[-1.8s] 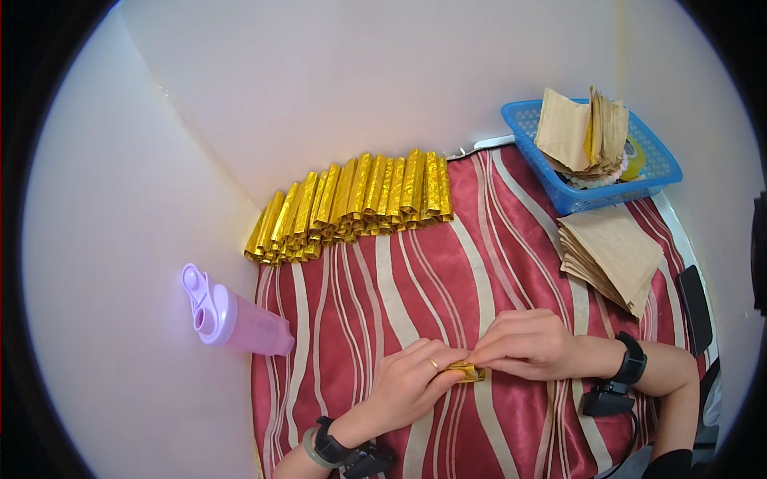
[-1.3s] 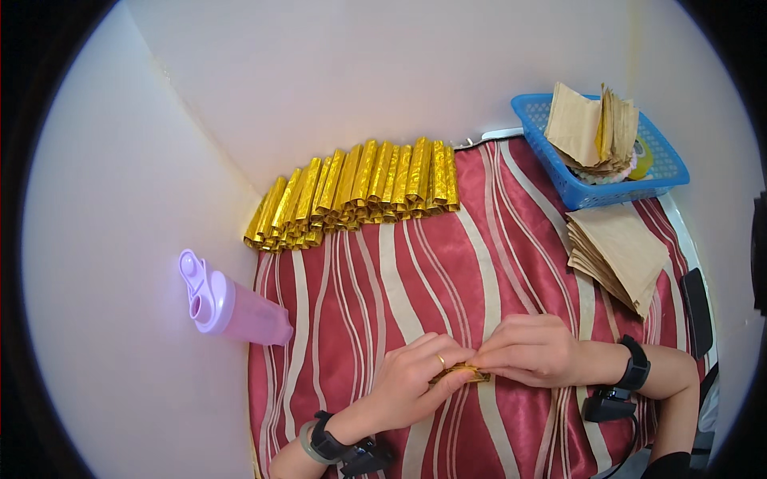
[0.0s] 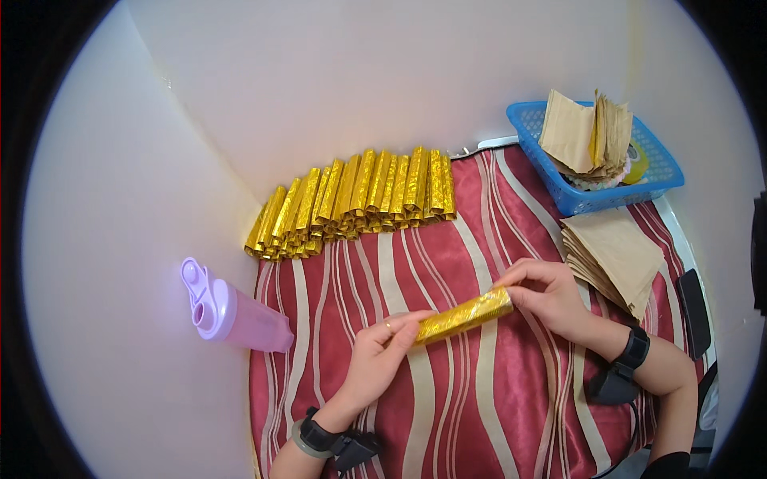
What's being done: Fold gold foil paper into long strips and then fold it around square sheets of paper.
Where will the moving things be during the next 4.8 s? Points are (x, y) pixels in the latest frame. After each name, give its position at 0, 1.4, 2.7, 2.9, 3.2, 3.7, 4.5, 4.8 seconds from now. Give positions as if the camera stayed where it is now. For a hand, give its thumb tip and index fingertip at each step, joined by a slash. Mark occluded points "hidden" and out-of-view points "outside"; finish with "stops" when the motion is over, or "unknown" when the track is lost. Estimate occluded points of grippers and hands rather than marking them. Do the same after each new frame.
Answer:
rolled gold foil paper stick: (463, 317) (321, 196) (341, 183) stops
tan-backed gold foil sheet: (616, 253) (616, 253) (616, 253) (624, 245) (624, 242) (625, 244) (463, 318) (452, 310)
left hand: (416, 326)/(428, 312) (324, 247)/(299, 215) (438, 322)/(429, 280) (440, 324)/(430, 280) (440, 324)/(432, 280) (441, 324)/(432, 282) (415, 361)/(437, 347) (434, 366)/(447, 336)
right hand: (505, 295)/(493, 290) (491, 274)/(476, 270) (575, 264)/(584, 257) (582, 262)/(585, 261) (583, 251)/(593, 260) (591, 244)/(600, 249) (509, 353)/(498, 340) (499, 343)/(487, 330)

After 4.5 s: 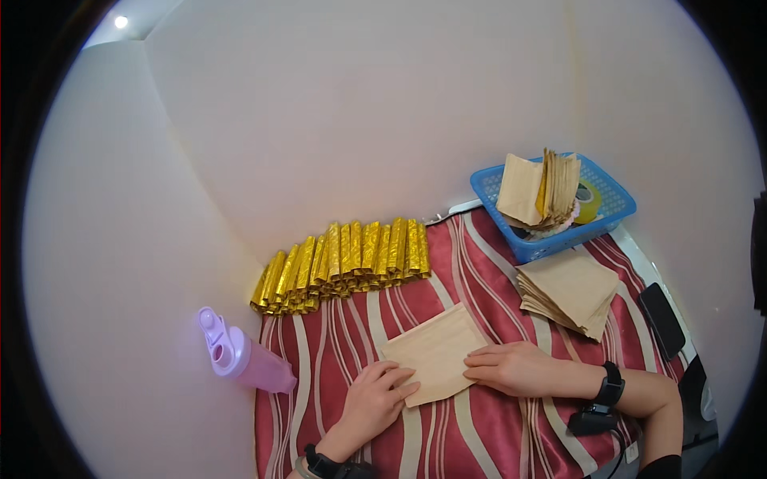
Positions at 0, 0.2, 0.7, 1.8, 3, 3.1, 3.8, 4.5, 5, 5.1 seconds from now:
tan-backed gold foil sheet: (436, 354) (426, 350) (423, 349) (420, 348) (409, 349) (412, 349) (440, 383) stops
left hand: (402, 398)/(420, 384) (419, 401)/(428, 375) (425, 403)/(425, 395) (418, 402)/(419, 385) (412, 411)/(437, 393) (413, 414)/(432, 398) (417, 408)/(416, 374) (406, 404)/(415, 384) (443, 426)/(442, 394) (450, 435)/(438, 398)
right hand: (483, 384)/(472, 374) (473, 376)/(462, 367) (481, 375)/(476, 366) (476, 367)/(469, 351) (486, 411)/(463, 352) (489, 404)/(468, 346) (470, 477)/(441, 444) (469, 407)/(456, 348) (468, 406)/(453, 352) (475, 417)/(454, 370)

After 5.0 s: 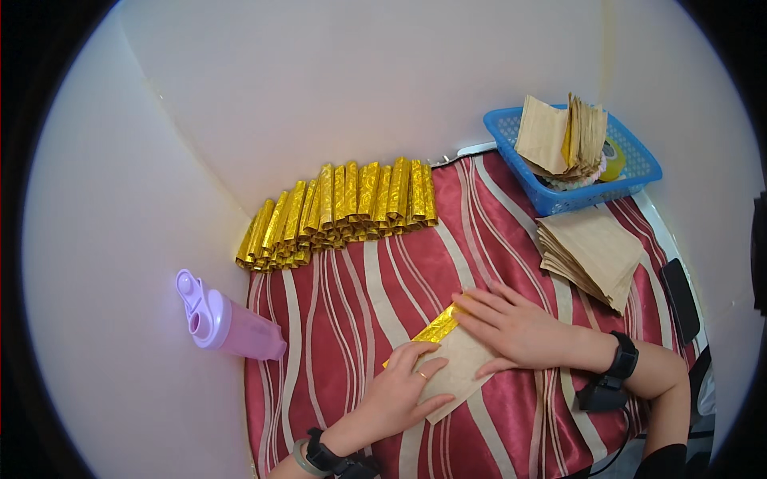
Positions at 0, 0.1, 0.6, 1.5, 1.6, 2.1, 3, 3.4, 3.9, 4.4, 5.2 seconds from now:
tan-backed gold foil sheet: (453, 362) (453, 362) (447, 350) (443, 349) (448, 344) (449, 343) (447, 336) (448, 336) (448, 336) (443, 333) (440, 331)
left hand: (449, 397)/(449, 361) (455, 407)/(444, 365) (447, 399)/(434, 388) (439, 389)/(440, 349) (439, 391)/(445, 357) (427, 390)/(464, 372) (420, 374)/(438, 359) (424, 373)/(440, 360) (429, 385)/(430, 356) (434, 394)/(426, 362) (436, 400)/(433, 387)
right hand: (476, 376)/(462, 312) (485, 388)/(463, 333) (478, 368)/(477, 348) (458, 367)/(443, 317) (475, 346)/(464, 294) (489, 331)/(478, 275) (474, 333)/(464, 307) (471, 324)/(469, 310) (491, 380)/(467, 317) (486, 369)/(468, 339) (492, 376)/(485, 369)

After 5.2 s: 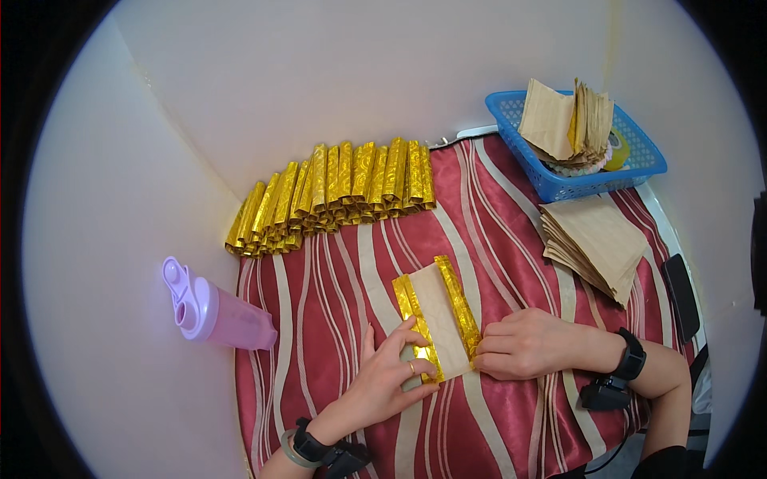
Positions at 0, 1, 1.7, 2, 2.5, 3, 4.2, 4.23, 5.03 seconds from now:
tan-backed gold foil sheet: (437, 320) (436, 316) (438, 317) (438, 315) (483, 334) (485, 374) (444, 349) stops
left hand: (433, 392)/(430, 379) (435, 370)/(428, 352) (424, 375)/(437, 368) (414, 372)/(437, 369) (433, 369)/(428, 336) (430, 373)/(441, 349) (415, 350)/(413, 329) (417, 355)/(413, 335) (430, 414)/(421, 392)
right hand: (491, 368)/(485, 361) (472, 363)/(476, 349) (504, 366)/(483, 360) (496, 364)/(485, 358) (469, 415)/(456, 400) (478, 393)/(448, 337) (470, 336)/(452, 300) (470, 341)/(452, 301) (489, 389)/(470, 334)

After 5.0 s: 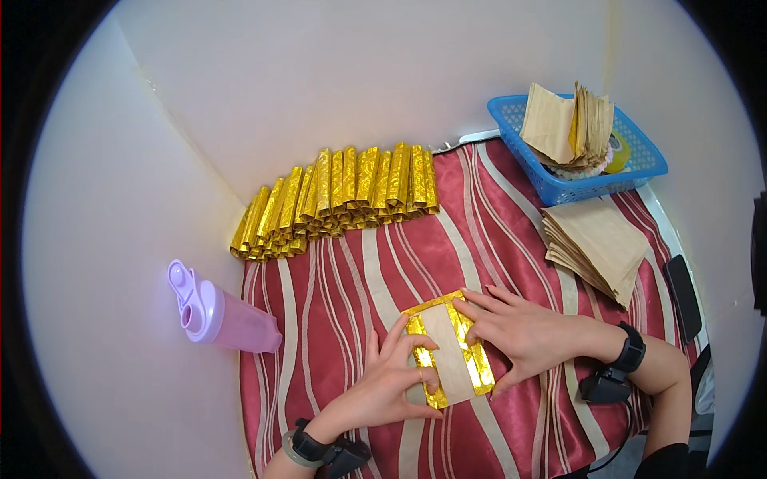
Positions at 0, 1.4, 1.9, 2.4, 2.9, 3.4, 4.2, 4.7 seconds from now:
tan-backed gold foil sheet: (447, 350) (447, 345) (446, 346) (423, 328) (430, 338) (432, 320) stops
left hand: (434, 416)/(425, 394) (431, 399)/(427, 389) (430, 399)/(424, 388) (368, 338)/(368, 333) (381, 364)/(379, 349) (388, 348)/(379, 327) (402, 366)/(387, 328) (401, 368)/(390, 316)
right hand: (492, 391)/(474, 337) (487, 378)/(476, 334) (486, 376)/(453, 303) (476, 363)/(469, 314) (480, 332)/(470, 314) (487, 321)/(473, 296) (485, 328)/(467, 284) (484, 328)/(468, 287)

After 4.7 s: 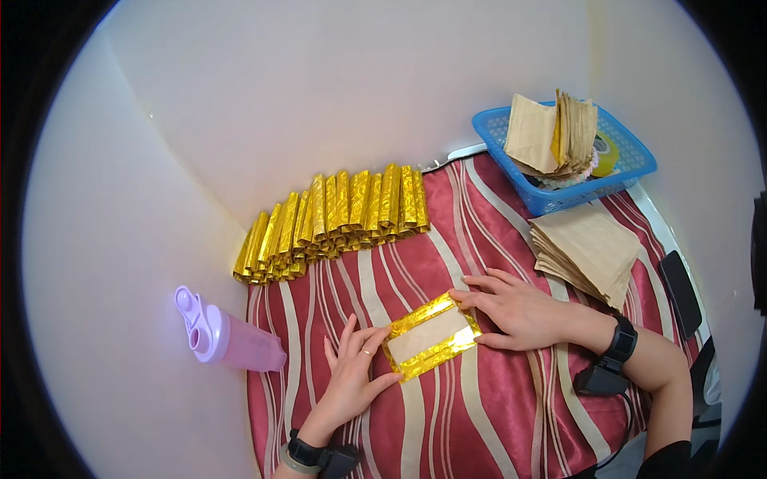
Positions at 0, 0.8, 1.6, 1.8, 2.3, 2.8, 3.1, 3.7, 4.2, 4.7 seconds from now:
left hand: (400, 382)/(387, 333) (405, 386)/(395, 372) (401, 383)/(391, 380) (404, 382)/(396, 373) (405, 376)/(397, 369) (401, 370)/(392, 363) (399, 368)/(395, 359) (397, 370)/(385, 364) (393, 375)/(401, 365) (399, 381)/(428, 356)
right hand: (478, 339)/(460, 301) (483, 343)/(483, 336) (487, 342)/(481, 336) (481, 346)/(477, 336) (473, 339)/(476, 330) (465, 342)/(471, 327) (467, 338)/(469, 325) (470, 337)/(473, 323) (487, 341)/(476, 334) (486, 351)/(458, 338)

